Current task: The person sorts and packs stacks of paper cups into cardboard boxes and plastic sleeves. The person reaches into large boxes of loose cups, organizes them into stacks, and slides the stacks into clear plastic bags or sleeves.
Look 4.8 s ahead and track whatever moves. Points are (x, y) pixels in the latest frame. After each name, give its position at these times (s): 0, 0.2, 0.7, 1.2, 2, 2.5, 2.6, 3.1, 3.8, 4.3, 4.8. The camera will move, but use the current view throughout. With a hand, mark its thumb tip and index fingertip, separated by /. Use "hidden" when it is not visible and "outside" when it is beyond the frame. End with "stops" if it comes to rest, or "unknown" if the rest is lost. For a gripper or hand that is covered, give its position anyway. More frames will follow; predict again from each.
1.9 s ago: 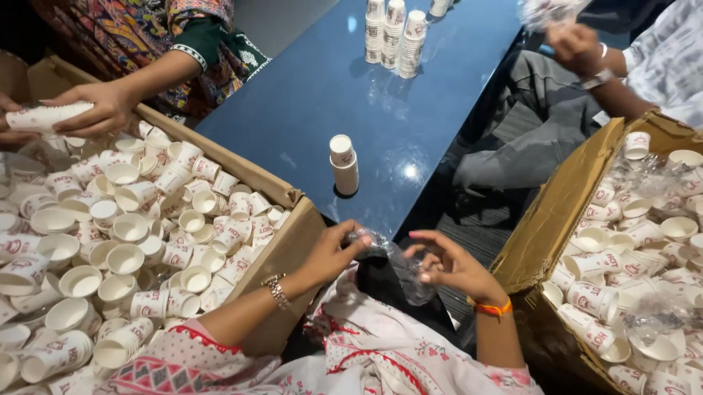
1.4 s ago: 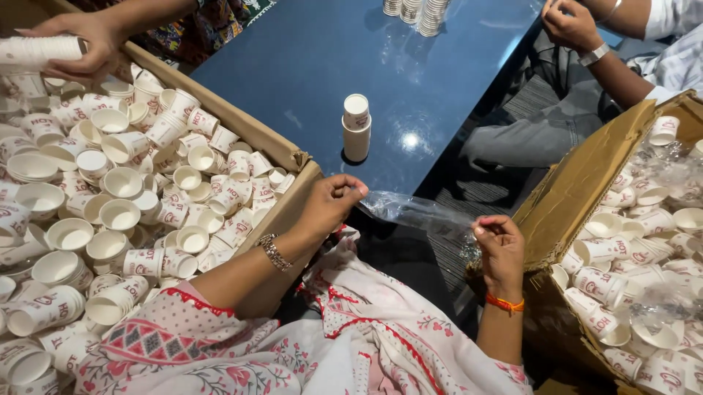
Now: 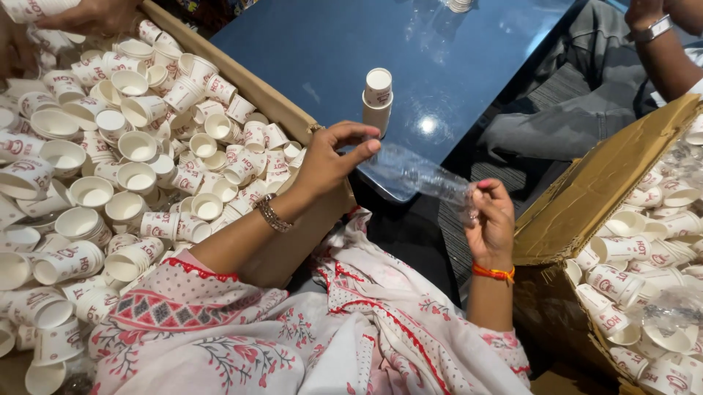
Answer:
clear plastic sleeve: (420, 176) (408, 151) (410, 132) (409, 127) (431, 175) (415, 248) (407, 267) (371, 302) (393, 268) (343, 128) (377, 96)
left hand: (377, 146)/(378, 137) (369, 132)/(366, 132) (347, 125)/(351, 116) (348, 84)/(340, 87) (393, 131)/(399, 122) (409, 250)/(395, 248) (413, 256)/(400, 255) (422, 280)/(430, 252) (388, 224)/(377, 215) (362, 83)/(364, 87) (357, 106)/(355, 116)
right hand: (476, 193)/(482, 185) (474, 158)/(478, 154) (484, 129)/(489, 124) (467, 131)/(466, 124) (504, 155)/(495, 137) (442, 229)/(441, 225) (445, 241)/(442, 228) (431, 253)/(418, 253) (439, 219)/(427, 217) (406, 84)/(396, 88) (390, 120)/(388, 115)

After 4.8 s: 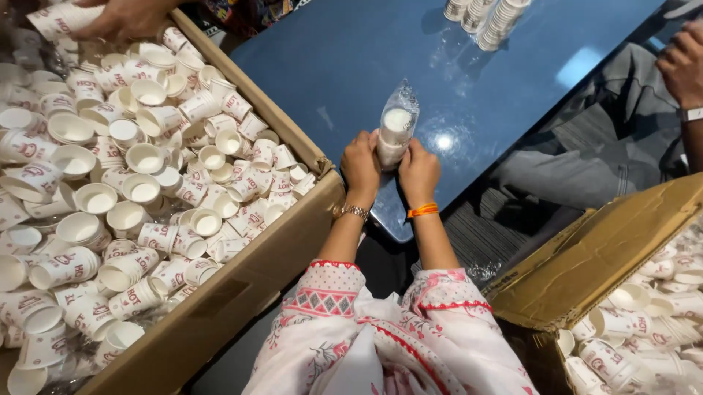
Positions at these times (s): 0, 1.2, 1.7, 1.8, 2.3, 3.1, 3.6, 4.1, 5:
clear plastic sleeve: (397, 124) (405, 210) (412, 217) (419, 217) (419, 219) (409, 193) (418, 180) (415, 144) (430, 132)
tall stack of paper cups: (394, 135) (403, 204) (411, 214) (420, 213) (419, 217) (408, 190) (415, 178) (412, 142) (429, 132)
left hand: (374, 132)/(371, 141) (389, 137)/(385, 148) (411, 159)/(401, 163) (415, 162)/(404, 163) (411, 167)/(404, 172) (425, 156)/(415, 147) (396, 132)/(392, 149) (387, 135)/(392, 138) (404, 130)/(406, 120)
right hand: (407, 149)/(405, 144) (406, 148)/(403, 149) (409, 151)/(404, 149) (413, 150)/(409, 147) (415, 147)/(414, 144) (419, 155)/(426, 148) (415, 168)/(417, 142) (400, 170)/(430, 153) (408, 153)/(434, 136)

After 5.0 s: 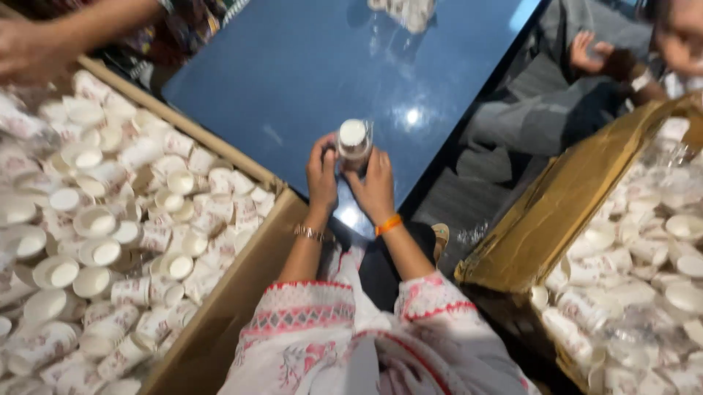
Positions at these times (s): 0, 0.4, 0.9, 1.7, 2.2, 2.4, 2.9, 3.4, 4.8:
clear plastic sleeve: (355, 145) (365, 141) (406, 91) (431, 35) stops
tall stack of paper cups: (355, 145) (365, 141) (406, 91) (431, 35) stops
left hand: (333, 149)/(335, 136) (373, 174)/(355, 150) (377, 180)/(351, 150) (381, 181)/(356, 150) (381, 208)/(362, 177) (379, 214)/(362, 182) (277, 253)/(273, 236) (251, 250)/(252, 244) (170, 256)/(181, 249)
right hand: (344, 167)/(364, 145) (367, 182)/(373, 157) (382, 121)/(406, 115) (413, 109)/(443, 94) (387, 194)/(409, 168) (383, 201)/(404, 175) (299, 233)/(292, 217) (256, 261)/(262, 254) (149, 303)/(114, 253)

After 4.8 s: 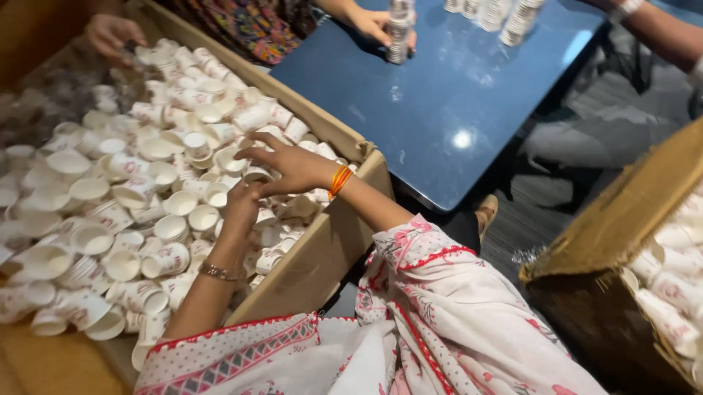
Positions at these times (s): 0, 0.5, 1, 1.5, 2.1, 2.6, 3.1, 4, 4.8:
short stack of paper cups: hidden (255, 179) (268, 156) (260, 179) (262, 170) (249, 178) (245, 207) (256, 178) (259, 124)
white printed paper cup: hidden (240, 203) (219, 211) (230, 210) (226, 218) (236, 222) (244, 227) hidden hidden
white printed paper cup: hidden hidden (230, 154) (213, 163) (226, 178) (225, 183) hidden hidden hidden
left hand: (260, 184)/(268, 181) (252, 193)/(257, 192) (205, 187)/(218, 163) (220, 174)/(186, 153) (224, 182)/(220, 162) (245, 190)/(234, 191) (212, 182)/(227, 173) (212, 153)/(202, 144) (237, 174)/(223, 152)
right hand: (256, 203)/(234, 158) (251, 181)/(246, 176) (264, 163)/(245, 151) (260, 179)/(219, 159) (262, 172)/(246, 174) (240, 175)/(237, 169) (242, 215)/(222, 202) (252, 196)/(247, 174) (251, 128)/(258, 122)

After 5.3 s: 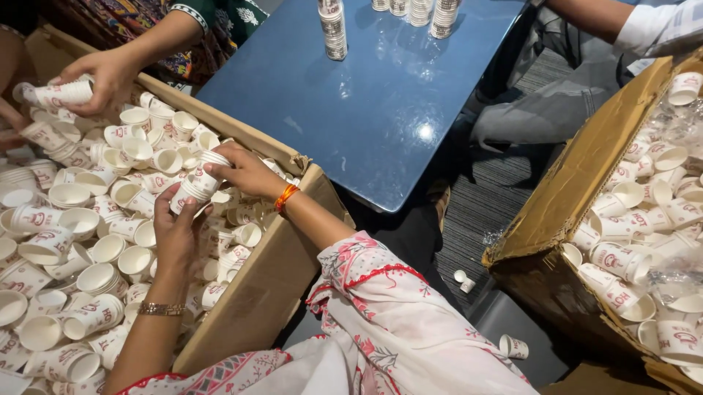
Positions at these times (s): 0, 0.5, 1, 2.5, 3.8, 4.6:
short stack of paper cups: (204, 178) (206, 173) (219, 165) (220, 155) (209, 173) (208, 171)
left hand: (191, 198)/(181, 185) (221, 205)/(177, 179) (228, 249)/(219, 222) (227, 195)/(191, 174) (148, 179)/(189, 171) (174, 178)/(177, 178)
right hand: (207, 166)/(206, 160) (199, 181)/(214, 152) (210, 184)/(218, 147) (218, 171)/(227, 143) (200, 187)/(198, 160) (199, 187)/(193, 163)

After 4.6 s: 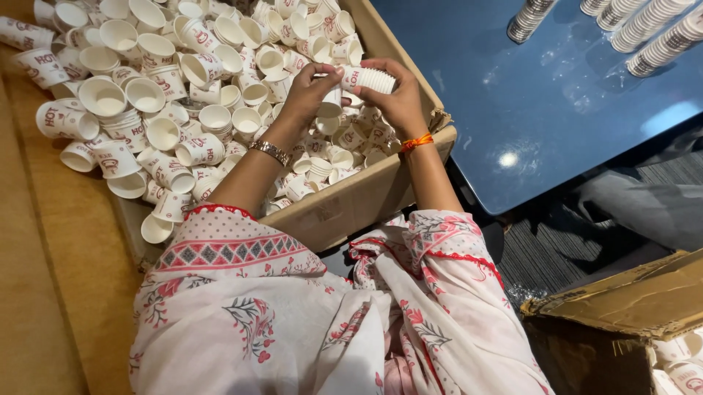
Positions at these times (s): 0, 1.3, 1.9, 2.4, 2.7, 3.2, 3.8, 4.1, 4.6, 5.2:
short stack of paper cups: (368, 80) (362, 76) (362, 81) (359, 83) (354, 90) (348, 95) (359, 82) (363, 78) (367, 73) (390, 69)
white printed paper cup: hidden hidden hidden (317, 94) (324, 93) (334, 82) hidden hidden hidden hidden
wider white printed paper cup: hidden (313, 65) (313, 65) (313, 65) (323, 65) (329, 51) (334, 50) (329, 66) (330, 69) (352, 72)
left hand: (338, 70)/(335, 72) (344, 115)/(345, 101) (331, 149)/(330, 149) (321, 92)/(323, 92) (322, 65)/(329, 83) (345, 79)/(320, 67) (343, 65)/(333, 61) (330, 59)/(323, 70) (341, 68)/(327, 51) (367, 67)/(353, 63)
right hand: (355, 91)/(362, 66) (348, 92)/(364, 71) (347, 99)/(365, 74) (345, 103)/(358, 82) (342, 111)/(354, 89) (341, 117)/(352, 89) (348, 93)/(355, 79) (352, 89)/(360, 75) (352, 84)/(362, 65) (376, 80)/(390, 60)

